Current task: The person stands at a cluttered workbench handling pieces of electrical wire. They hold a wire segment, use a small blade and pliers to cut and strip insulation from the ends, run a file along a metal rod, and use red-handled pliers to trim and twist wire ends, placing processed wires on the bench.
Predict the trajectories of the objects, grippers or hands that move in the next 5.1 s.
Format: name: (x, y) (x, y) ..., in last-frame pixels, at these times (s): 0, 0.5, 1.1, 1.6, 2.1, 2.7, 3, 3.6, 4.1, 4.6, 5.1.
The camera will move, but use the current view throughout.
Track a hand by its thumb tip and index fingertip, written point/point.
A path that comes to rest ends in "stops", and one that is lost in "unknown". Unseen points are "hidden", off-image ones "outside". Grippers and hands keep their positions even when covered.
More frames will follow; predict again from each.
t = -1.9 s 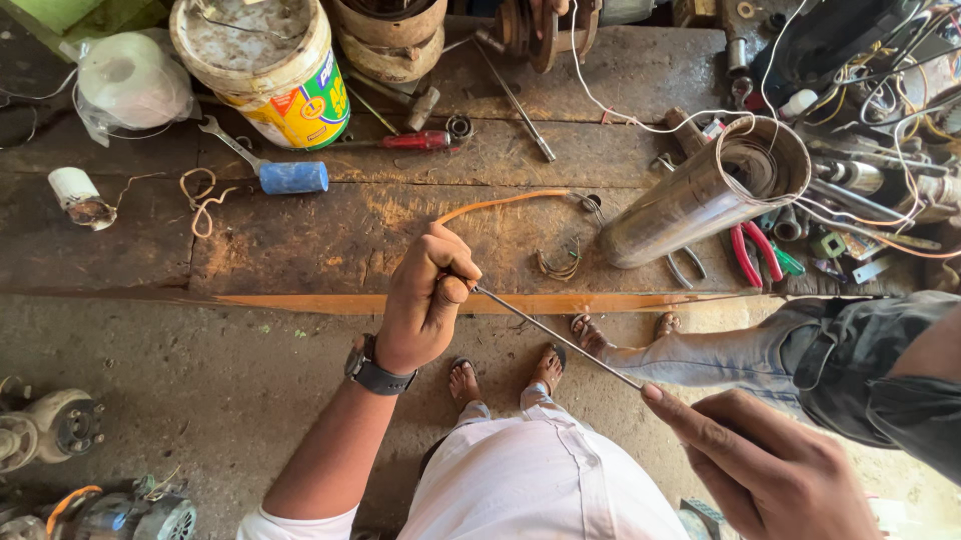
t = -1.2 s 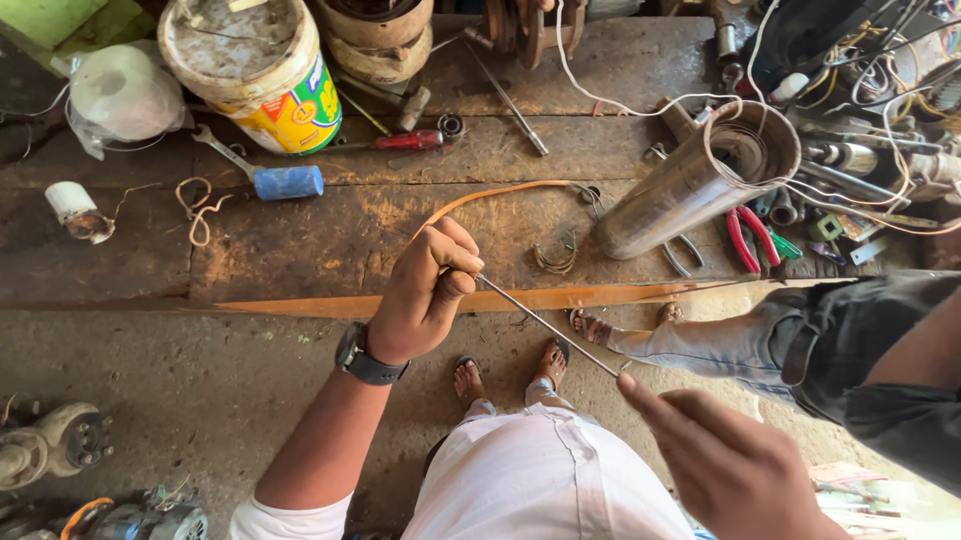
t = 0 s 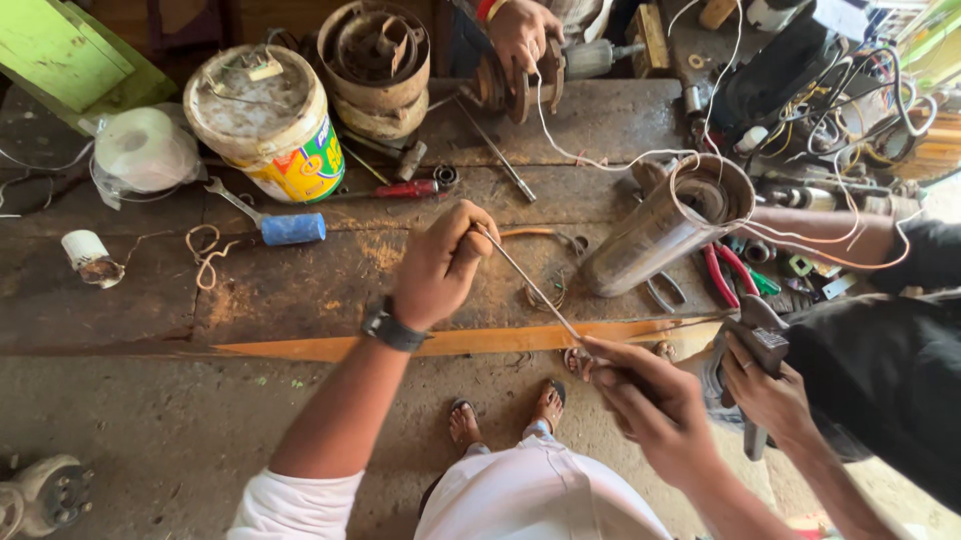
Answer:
orange electrical cable: (510, 231) (516, 244) (502, 257) (490, 252) (487, 247) (511, 241) (528, 224) (504, 228) (445, 216) (445, 229) (444, 232)
long green-handled screwdriver: (559, 315) (602, 287) (578, 393) (600, 406) (600, 400) (555, 331) (519, 329) (579, 255) (566, 239) stops
left hand: (495, 234)/(489, 233) (475, 276)/(472, 261) (470, 335)/(467, 312) (509, 355)/(489, 328) (507, 346)/(486, 318) (489, 250)/(485, 247) (518, 254)/(512, 254) (487, 299)/(490, 276) (528, 266)/(510, 266) (538, 281)/(525, 280) (518, 271)/(515, 288)
right hand: (609, 386)/(591, 351) (643, 347)/(631, 314) (647, 458)/(621, 413) (671, 470)/(644, 426) (651, 444)/(631, 410) (599, 401)/(581, 376) (569, 375)/(554, 347) (584, 286)/(580, 242) (563, 270)/(556, 263) (556, 275)/(542, 274) (541, 282)/(533, 282)

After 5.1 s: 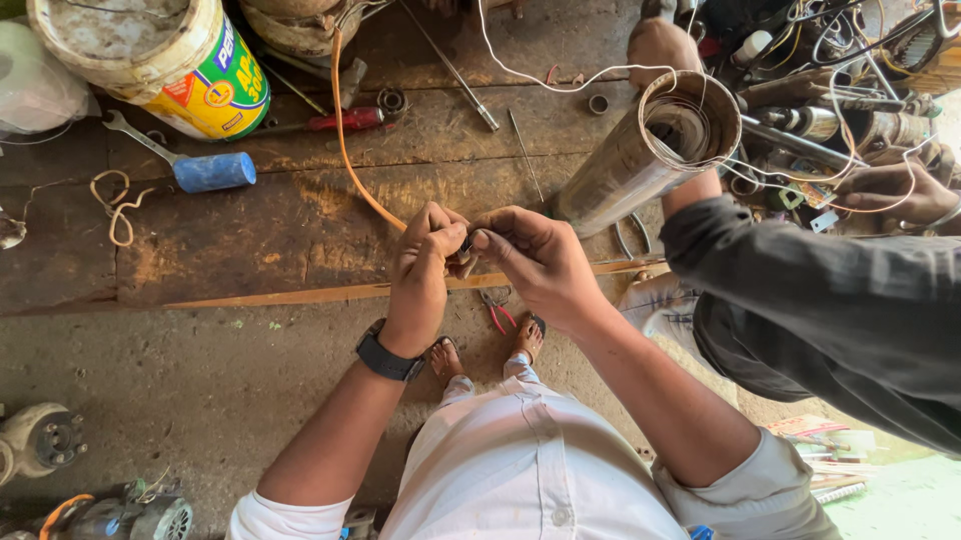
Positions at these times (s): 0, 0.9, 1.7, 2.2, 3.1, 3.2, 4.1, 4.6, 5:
orange electrical cable: (357, 183) (349, 192) (353, 198) (375, 188) (289, 176) (282, 167) (370, 162) (375, 164) (392, 164)
red-handled pliers: (497, 312) (497, 312) (497, 312) (497, 312) (497, 312) (497, 312) (497, 312) (497, 312) (660, 206)
left hand: (452, 227)/(450, 248) (455, 268)/(444, 250) (423, 262)/(447, 260) (446, 273)/(454, 262) (355, 248)/(379, 250) (347, 243)/(373, 246) (431, 229)/(454, 238) (428, 242)/(461, 254) (434, 258)/(458, 267)
right hand: (478, 240)/(471, 240) (466, 242)/(464, 243) (570, 272)/(544, 297) (642, 376)/(618, 378) (521, 480)/(525, 472) (516, 477)/(523, 463) (702, 372)/(781, 368) (638, 255)/(653, 243) (649, 210)/(666, 198)

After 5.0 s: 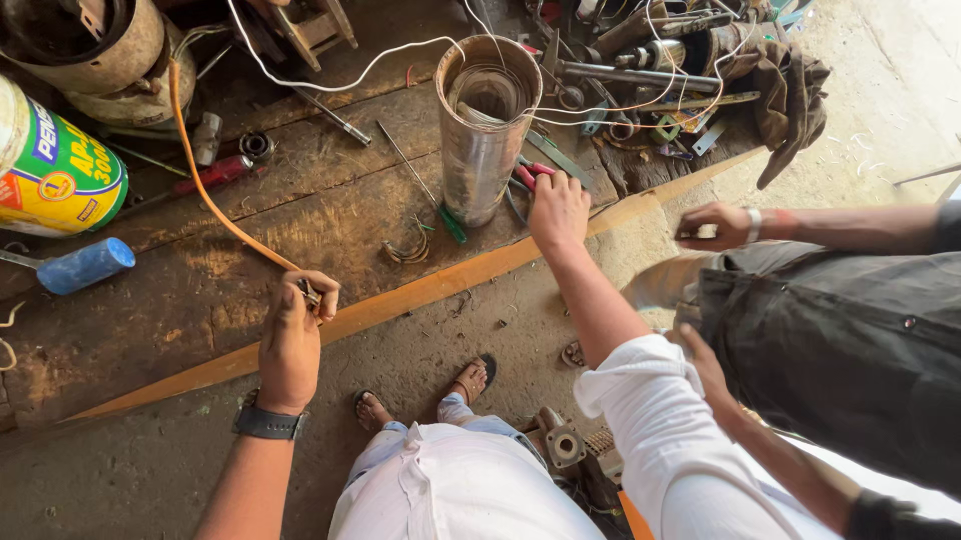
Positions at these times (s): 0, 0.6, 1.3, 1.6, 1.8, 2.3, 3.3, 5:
orange electrical cable: (210, 207) (186, 252) (173, 240) (155, 247) (135, 252) (136, 253) (145, 245) (299, 237)
red-handled pliers: (529, 172) (586, 220) (421, 301) (403, 293) (376, 292) (318, 288) (342, 365) (474, 288)
left hand: (289, 288)/(327, 289) (320, 274)/(347, 273) (346, 240)/(367, 235) (347, 213)/(355, 217) (326, 136)/(325, 197) (215, 101)/(221, 137) (166, 136)/(168, 171) (397, 262)/(392, 257)
right hand: (520, 179)/(532, 163) (579, 241)/(583, 244) (431, 344)/(437, 329) (405, 333)/(406, 300) (362, 325)/(357, 297) (307, 344)/(316, 311) (354, 419)/(355, 369) (484, 319)/(463, 288)

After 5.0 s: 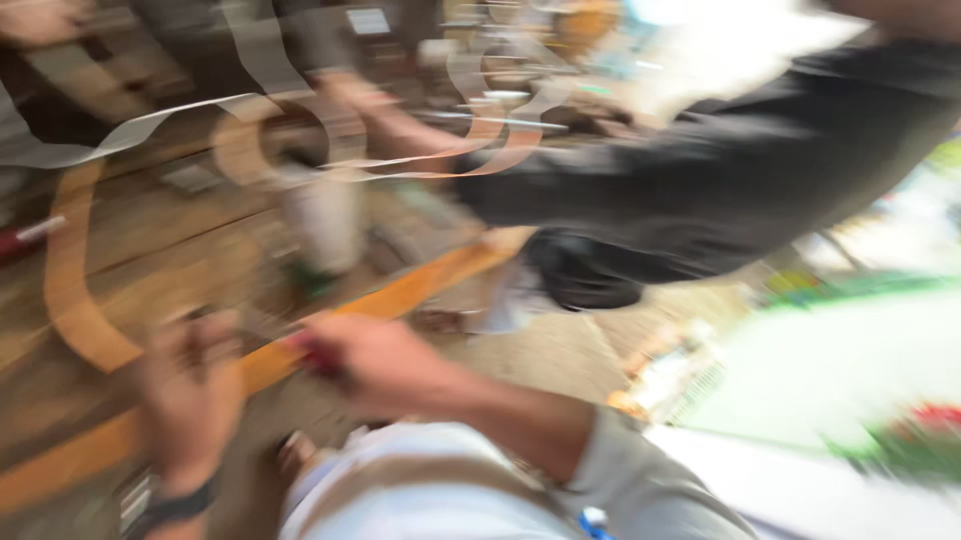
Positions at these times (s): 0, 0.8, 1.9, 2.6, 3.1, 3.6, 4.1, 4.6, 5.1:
orange electrical cable: (78, 318) hidden outside outside outside outside outside outside (76, 324)
red-handled pliers: (308, 348) (282, 366) (251, 397) (174, 412) (208, 429) (273, 397) (173, 382) (236, 401) (247, 371)
left hand: (219, 329)/(215, 325) (171, 290)/(196, 312) (111, 355)/(158, 343) (41, 329)/(134, 333) outside outside (16, 294)/(103, 288) outside (58, 276)/(131, 302)
right hand: (321, 379)/(295, 349) (284, 393)/(290, 357) (247, 432)/(228, 385) (164, 452)/(173, 445) (210, 446)/(222, 418) (272, 432)/(278, 420) (167, 428)/(191, 397) (231, 436)/(243, 403) (243, 399)/(237, 344)

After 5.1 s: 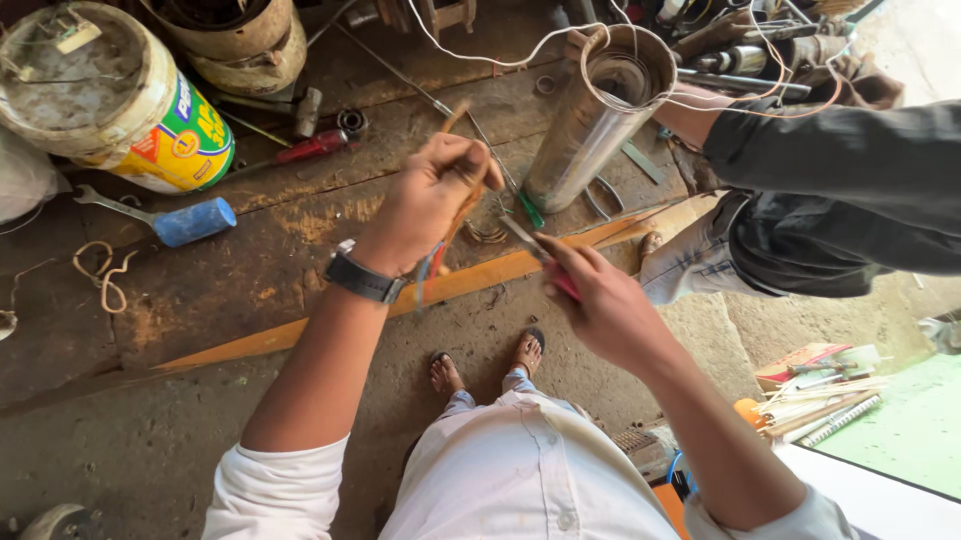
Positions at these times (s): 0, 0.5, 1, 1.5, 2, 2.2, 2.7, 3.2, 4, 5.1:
orange electrical cable: (468, 198) (413, 198) (391, 214) (393, 209) (415, 184) (485, 232) (471, 221) (464, 243) (472, 181) (447, 204)
red-handled pliers: (551, 266) (538, 245) (522, 257) (513, 262) (500, 262) (481, 267) (480, 271) (604, 272) (646, 170) (646, 170)
dark metal wire cutters: (601, 197) (601, 197) (601, 197) (601, 197) (601, 197) (601, 197) (601, 197) (601, 197) (606, 184) (524, 247)
left hand: (480, 155)/(495, 190) (473, 231)/(450, 228) (452, 231)/(432, 263) (441, 210)/(454, 243) (434, 185)/(452, 223) (414, 188)/(431, 216) (400, 186)/(412, 226) (393, 219)/(414, 229) (483, 233)/(483, 233) (503, 241)/(499, 241)
right hand: (546, 288)/(544, 242) (534, 273)/(541, 259) (510, 281)/(520, 259) (497, 285)/(506, 256) (483, 285)/(485, 275) (465, 278)/(461, 279) (463, 282)/(451, 280) (603, 293)/(602, 269) (616, 171)/(616, 179) (533, 267)/(545, 253)

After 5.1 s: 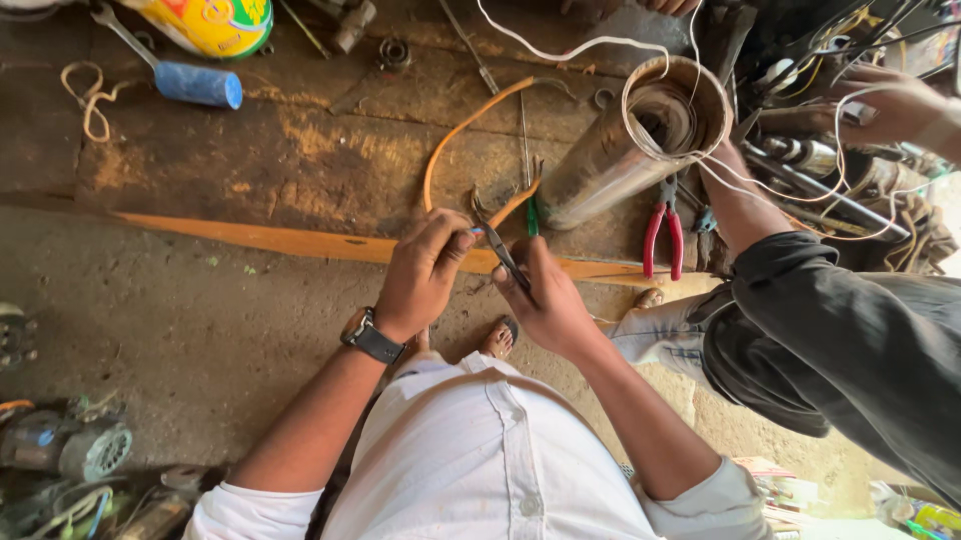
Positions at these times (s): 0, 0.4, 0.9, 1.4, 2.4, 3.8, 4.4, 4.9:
orange electrical cable: (429, 172) (415, 160) (384, 153) (376, 153) (387, 160) (408, 162) (397, 156) (387, 170)
dark metal wire cutters: (502, 251) (499, 250) (488, 228) (466, 225) (496, 261) (496, 260) (534, 225) (482, 255)
left hand: (471, 235)/(469, 233) (454, 227)/(453, 225) (420, 233)/(428, 216) (383, 234)/(367, 215) (459, 239)/(461, 227) (485, 257)/(452, 238) (475, 214)/(427, 216) (479, 273)/(449, 227)
right hand: (496, 274)/(515, 265) (492, 248)/(508, 244) (455, 251)/(463, 219) (420, 243)/(433, 229) (481, 284)/(492, 230) (474, 303)/(483, 238) (496, 251)/(500, 210) (473, 286)/(482, 230)

